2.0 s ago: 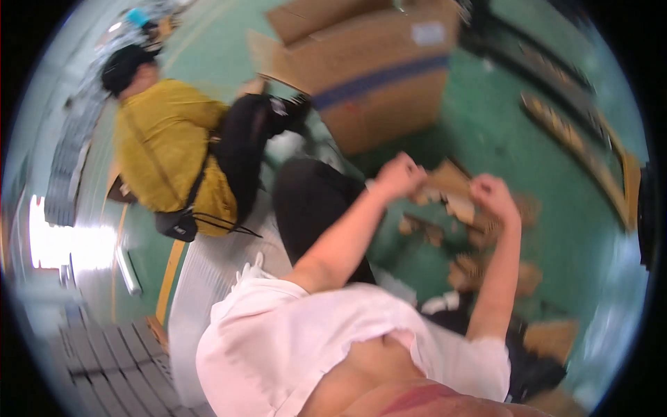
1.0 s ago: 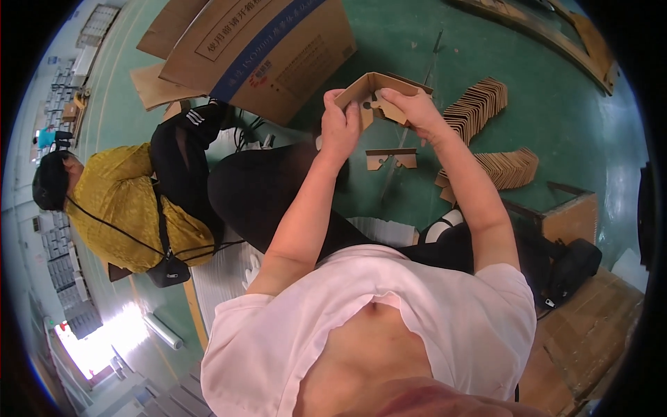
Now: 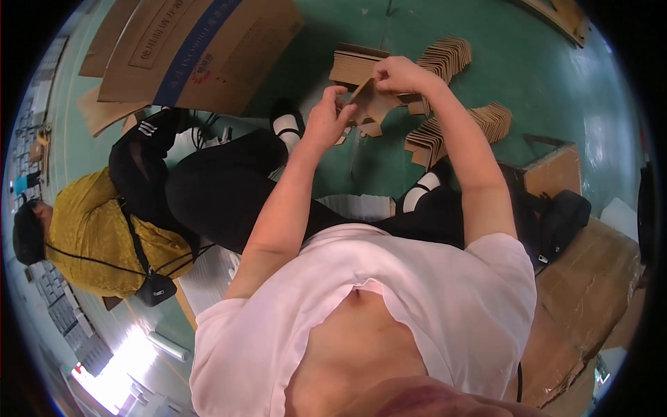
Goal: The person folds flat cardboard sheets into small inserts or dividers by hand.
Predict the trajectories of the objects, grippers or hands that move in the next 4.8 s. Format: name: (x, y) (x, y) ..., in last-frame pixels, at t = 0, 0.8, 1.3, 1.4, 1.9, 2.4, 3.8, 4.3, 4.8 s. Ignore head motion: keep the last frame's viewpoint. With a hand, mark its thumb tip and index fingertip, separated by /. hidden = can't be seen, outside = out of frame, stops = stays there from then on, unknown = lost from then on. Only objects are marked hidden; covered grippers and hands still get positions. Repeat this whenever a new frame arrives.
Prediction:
cardboard corner insert: (372, 102) (401, 105) hidden hidden hidden hidden hidden hidden hidden
cardboard corner insert: (362, 129) (362, 129) (349, 88) (341, 88) (338, 65) (319, 69) (327, 84) stops
left hand: (347, 103)/(341, 92) (338, 103)/(334, 96) (316, 97)/(299, 89) (316, 94)/(309, 93) (308, 83)/(310, 75) (312, 79)/(314, 75) (318, 91)/(314, 87) stops
right hand: (381, 87)/(383, 86) (397, 104)/(400, 98) (377, 92)/(375, 89) (373, 90)/(370, 86) (354, 69)/(349, 72) (325, 63)/(325, 65) (339, 85)/(347, 78) (335, 84)/(340, 76) (335, 83)/(343, 75)

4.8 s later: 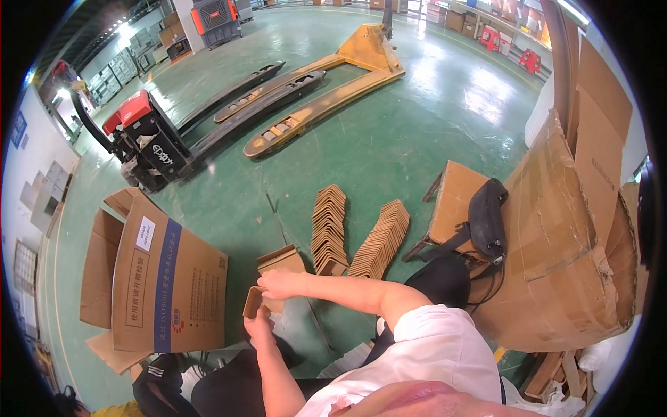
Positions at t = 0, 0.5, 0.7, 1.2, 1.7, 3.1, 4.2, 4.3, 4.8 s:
cardboard corner insert: (260, 301) (259, 301) (259, 299) (262, 288) (267, 283) (268, 283) (268, 285) (273, 288) (303, 283)
left hand: (262, 305)/(258, 305) (262, 305)/(257, 304) (263, 305)/(255, 302) (264, 302)/(258, 305) (253, 302)/(249, 300) (396, 203)/(358, 179) (394, 295)/(353, 245) (416, 325)/(374, 271) (285, 268)/(285, 261)
right hand: (265, 296)/(267, 287) (265, 293)/(269, 285) (265, 290)/(268, 284) (267, 278)/(270, 273) (274, 269)/(278, 265) (272, 271)/(276, 266) (273, 273)/(280, 268) (276, 275)/(283, 270) (298, 223)/(298, 223)

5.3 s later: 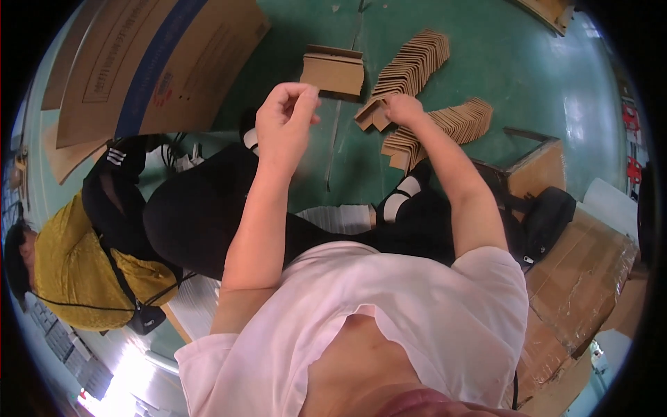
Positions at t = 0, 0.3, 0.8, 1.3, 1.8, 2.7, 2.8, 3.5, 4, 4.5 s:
cardboard corner insert: (373, 114) (384, 116) (382, 105) (382, 103) (382, 103) (382, 103) (382, 103) hidden hidden hidden
stack of flat cardboard blanks: (333, 72) (333, 72) (333, 72) (333, 72) (323, 77) (318, 115) stops
cardboard corner insert: hidden hidden hidden hidden hidden (313, 64) (312, 75) (304, 73) (308, 77) (358, 105)
left hand: (312, 90)/(316, 92) (311, 85)/(313, 89) (310, 85)/(311, 88) (309, 115)/(309, 118) (303, 107)/(286, 95) (271, 74)/(259, 67) (278, 80)/(274, 74) (284, 95)/(270, 83) (285, 94)/(275, 84) (319, 108)/(305, 93)
right hand: (389, 110)/(390, 106) (401, 112)/(400, 109) (396, 97)/(399, 93) (371, 77)/(376, 69) (345, 69)/(342, 65) (349, 52)/(348, 48) (352, 58)/(352, 54) (314, 69)/(308, 78) (318, 81)/(321, 88) (377, 97)/(379, 95)

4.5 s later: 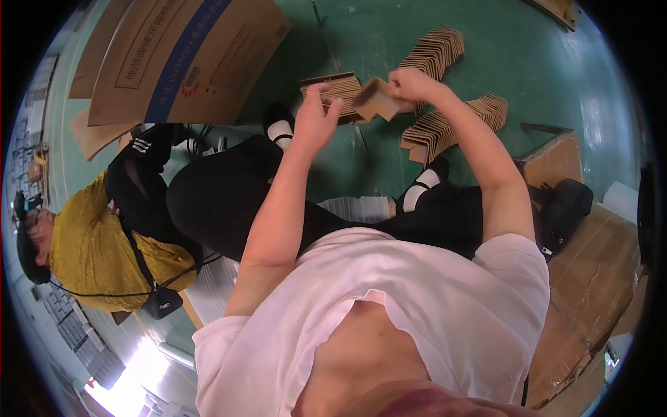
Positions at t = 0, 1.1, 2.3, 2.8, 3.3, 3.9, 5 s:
cardboard corner insert: (375, 100) (405, 106) hidden hidden hidden hidden hidden
cardboard corner insert: hidden hidden (345, 109) (318, 80) (304, 72) (355, 99) (400, 99)
left hand: (338, 101)/(324, 87) (317, 102)/(311, 96) (294, 107)/(278, 103) (288, 88)/(289, 83) (295, 91)/(284, 82) (340, 104)/(328, 90) (351, 119)/(346, 110)
right hand: (393, 92)/(395, 90) (371, 114)/(373, 106) (361, 91)/(357, 91) (339, 71)/(334, 74) (318, 71)/(317, 76) (369, 85)/(371, 82) (405, 104)/(409, 95)

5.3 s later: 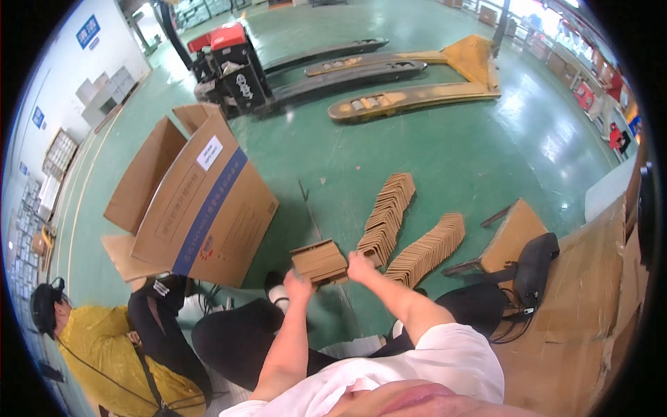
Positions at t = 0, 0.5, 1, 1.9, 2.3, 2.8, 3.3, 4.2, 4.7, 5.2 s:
cardboard corner insert: hidden hidden (324, 283) (313, 254) (288, 240) (303, 238) (310, 259) (361, 257) (364, 253) (358, 257)
left hand: (303, 278)/(289, 272) (308, 286)/(306, 276) (312, 290)/(305, 282) (290, 260)/(290, 259) (289, 245)/(290, 244) (307, 247)/(309, 247) (308, 265)/(306, 266) (331, 291)/(325, 289) (331, 290)/(325, 288) (300, 245)/(301, 241)
right hand: (349, 266)/(349, 258) (337, 275)/(340, 268) (343, 280)/(349, 269) (331, 254)/(334, 253) (306, 236)/(309, 242) (313, 238)/(314, 240) (320, 260)/(324, 258) (372, 255)/(375, 251) (373, 255)/(382, 249) (368, 219)/(371, 225)

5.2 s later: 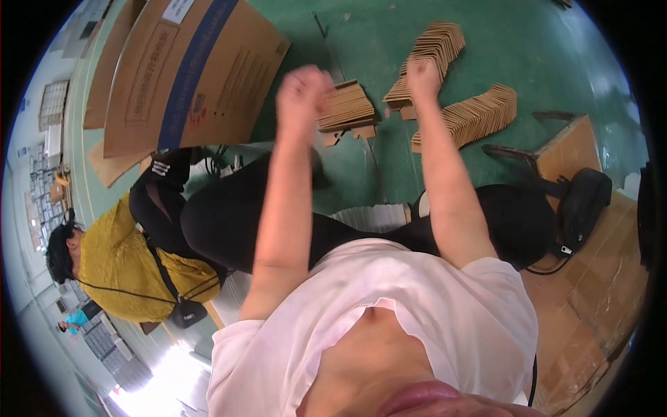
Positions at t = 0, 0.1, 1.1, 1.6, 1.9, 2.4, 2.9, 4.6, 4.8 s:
cardboard corner insert: (348, 130) (348, 130) (348, 130) (348, 130) (348, 130) (348, 130) (348, 130) (353, 120) (348, 106)
left hand: (319, 81)/(321, 76) (175, 61)/(188, 47) unknown
right hand: (414, 61)/(418, 70) outside/(426, 14) unknown

